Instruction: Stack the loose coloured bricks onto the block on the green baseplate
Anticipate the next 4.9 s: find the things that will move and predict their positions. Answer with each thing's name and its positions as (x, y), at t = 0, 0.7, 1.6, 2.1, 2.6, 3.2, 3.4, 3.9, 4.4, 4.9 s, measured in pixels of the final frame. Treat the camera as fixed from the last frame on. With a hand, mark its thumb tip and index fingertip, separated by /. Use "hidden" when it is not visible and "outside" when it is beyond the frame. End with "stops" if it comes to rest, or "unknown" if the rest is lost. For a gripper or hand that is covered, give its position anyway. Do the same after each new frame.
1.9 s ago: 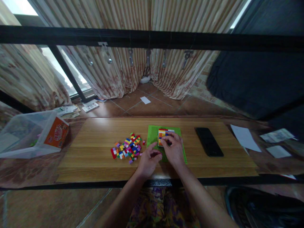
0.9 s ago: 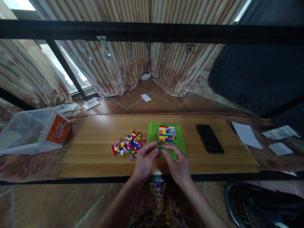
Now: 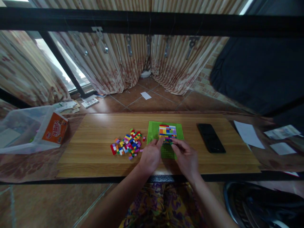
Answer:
left hand: (159, 148)/(165, 139) (151, 149)/(153, 150) (156, 142)/(160, 141) (157, 141)/(161, 132) (158, 140)/(160, 130) (157, 141)/(160, 131) (158, 142)/(159, 132) (161, 133)/(161, 126) (161, 141)/(159, 134) (123, 147)/(125, 140)
right hand: (174, 145)/(171, 141) (164, 140)/(158, 136) (165, 143)/(159, 140) (168, 143)/(163, 136) (167, 143)/(160, 138) (167, 147)/(160, 140) (172, 144)/(164, 136) (172, 129)/(172, 124) (168, 131)/(170, 124) (152, 134)/(157, 125)

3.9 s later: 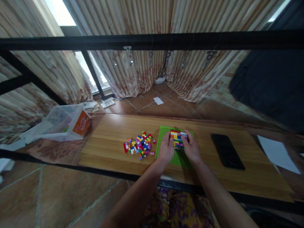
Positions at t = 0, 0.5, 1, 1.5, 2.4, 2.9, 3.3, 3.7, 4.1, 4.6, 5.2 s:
purple brick: hidden hidden hidden (142, 142) (170, 155) (172, 159) (173, 159) (174, 160) (176, 161) (177, 150) (178, 139)
black brick: hidden hidden hidden hidden (172, 157) (173, 161) hidden hidden hidden (168, 170) (155, 166)
small yellow brick: hidden hidden hidden (138, 141) (166, 153) (168, 157) hidden hidden hidden hidden hidden
left hand: (172, 137)/(172, 131) (172, 145)/(170, 138) (134, 146)/(137, 140) (141, 143)/(141, 139) (170, 157)/(169, 152) (173, 160)/(171, 156) (172, 160)/(171, 158) (174, 160)/(173, 158) (178, 163)/(175, 163) (169, 168)/(167, 168) (156, 165)/(154, 165)
right hand: (183, 135)/(184, 130) (179, 137)/(182, 130) (163, 138)/(168, 130) (165, 141)/(162, 138) (169, 161)/(170, 157) (170, 164)/(171, 162) (172, 164)/(171, 163) (173, 163)/(172, 163) (177, 161)/(174, 163) (183, 161)/(180, 156) (177, 140)/(178, 141)

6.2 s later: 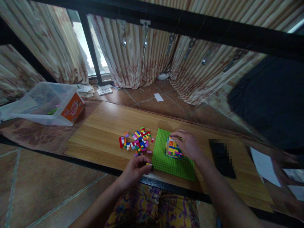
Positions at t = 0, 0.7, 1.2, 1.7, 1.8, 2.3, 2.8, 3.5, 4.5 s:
black brick: (152, 167) (152, 167) (153, 167) (162, 165) (164, 166) (167, 170) (175, 168) (180, 137) (173, 135)
small yellow brick: hidden hidden hidden hidden hidden (162, 166) (158, 161) (151, 160) (151, 160)
yellow and white brick piece: hidden hidden hidden (160, 163) (162, 163) (165, 168) (161, 162) (153, 160) hidden
left hand: (154, 166)/(151, 167) (153, 166)/(150, 165) (154, 167)/(150, 165) (162, 166)/(160, 162) (164, 166)/(162, 163) (166, 170)/(167, 169) (162, 164)/(160, 162) (154, 162)/(154, 161) (152, 163)/(153, 162)
right hand: (173, 137)/(169, 138) (172, 136)/(168, 138) (174, 137)/(170, 131) (170, 170)/(168, 164) (166, 171)/(166, 164) (169, 170)/(167, 168) (179, 169)/(175, 161) (181, 140)/(179, 138) (175, 135)/(173, 137)

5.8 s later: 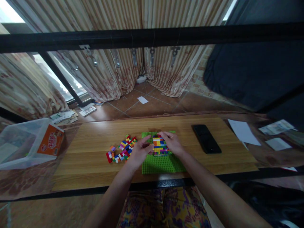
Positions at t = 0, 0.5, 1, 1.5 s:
small yellow brick: (142, 166) (143, 167) (144, 169) (156, 184)
yellow and white brick piece: hidden hidden (144, 166) (156, 181)
left hand: (155, 146)/(154, 136) (159, 147)/(156, 136) (148, 166)/(144, 156) (162, 182)/(156, 173)
right hand: (161, 133)/(157, 135) (159, 134)/(156, 139) (200, 135)/(212, 133) (197, 137)/(211, 135)

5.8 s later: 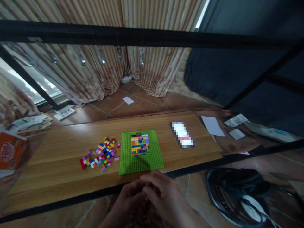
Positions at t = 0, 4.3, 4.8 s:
left hand: (151, 193)/(154, 187) (8, 189)/(38, 162) (91, 166)/(99, 158)

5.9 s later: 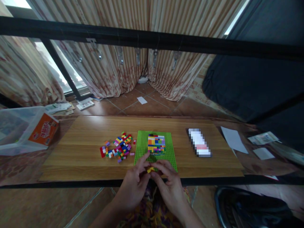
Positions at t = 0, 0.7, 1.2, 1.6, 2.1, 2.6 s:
small yellow brick: (151, 169) (150, 172) (153, 172) (156, 168) (153, 168) (159, 134)
left hand: (151, 173)/(151, 153) (154, 176)/(153, 171) (156, 174)/(154, 173) (151, 168)/(151, 166) (155, 168)/(153, 173) (147, 163)/(144, 167)
right hand: (154, 173)/(149, 167) (153, 173)/(150, 172) (155, 171)/(153, 173) (157, 167)/(154, 170) (155, 166)/(153, 169) (161, 135)/(158, 136)

